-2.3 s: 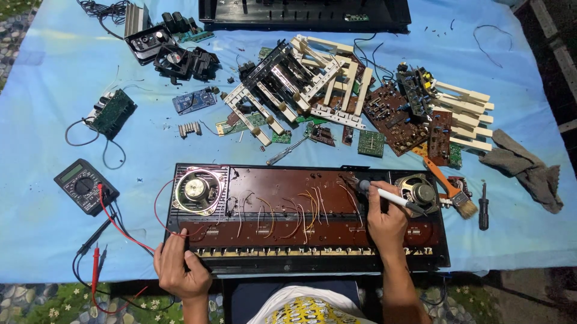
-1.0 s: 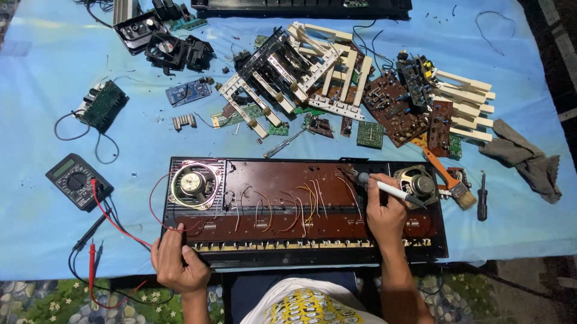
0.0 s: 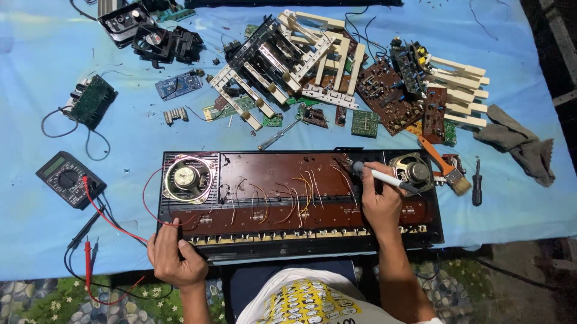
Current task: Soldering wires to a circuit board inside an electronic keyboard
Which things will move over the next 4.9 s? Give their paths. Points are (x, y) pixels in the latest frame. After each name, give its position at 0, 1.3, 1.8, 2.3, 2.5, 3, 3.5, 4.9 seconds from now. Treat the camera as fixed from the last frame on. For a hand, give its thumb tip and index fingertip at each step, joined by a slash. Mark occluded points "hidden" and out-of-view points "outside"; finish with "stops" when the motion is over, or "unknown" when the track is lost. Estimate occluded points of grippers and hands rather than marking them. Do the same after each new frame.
right hand: (367, 171)/(366, 167) (368, 169)/(369, 168) (368, 170)/(368, 169) (367, 171)/(368, 168) (368, 173)/(367, 171) (369, 175)/(368, 172) (371, 178)/(371, 179) (370, 173)/(369, 172)

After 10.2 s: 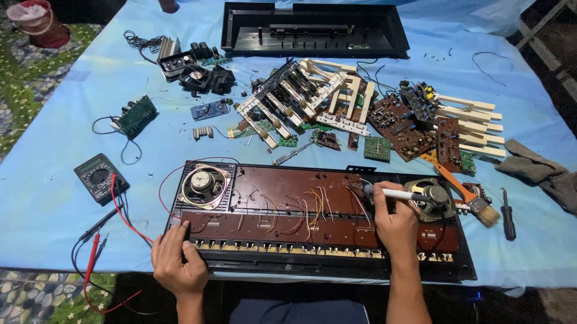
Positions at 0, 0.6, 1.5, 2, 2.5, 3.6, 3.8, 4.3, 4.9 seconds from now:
white and grey soldering iron: (390, 193) (389, 192) (438, 213) (408, 197) (403, 193) stops
right hand: (377, 190)/(376, 189) (377, 190)/(375, 188) (426, 204)/(424, 201) (395, 192)/(393, 191) (390, 188)/(389, 185) stops

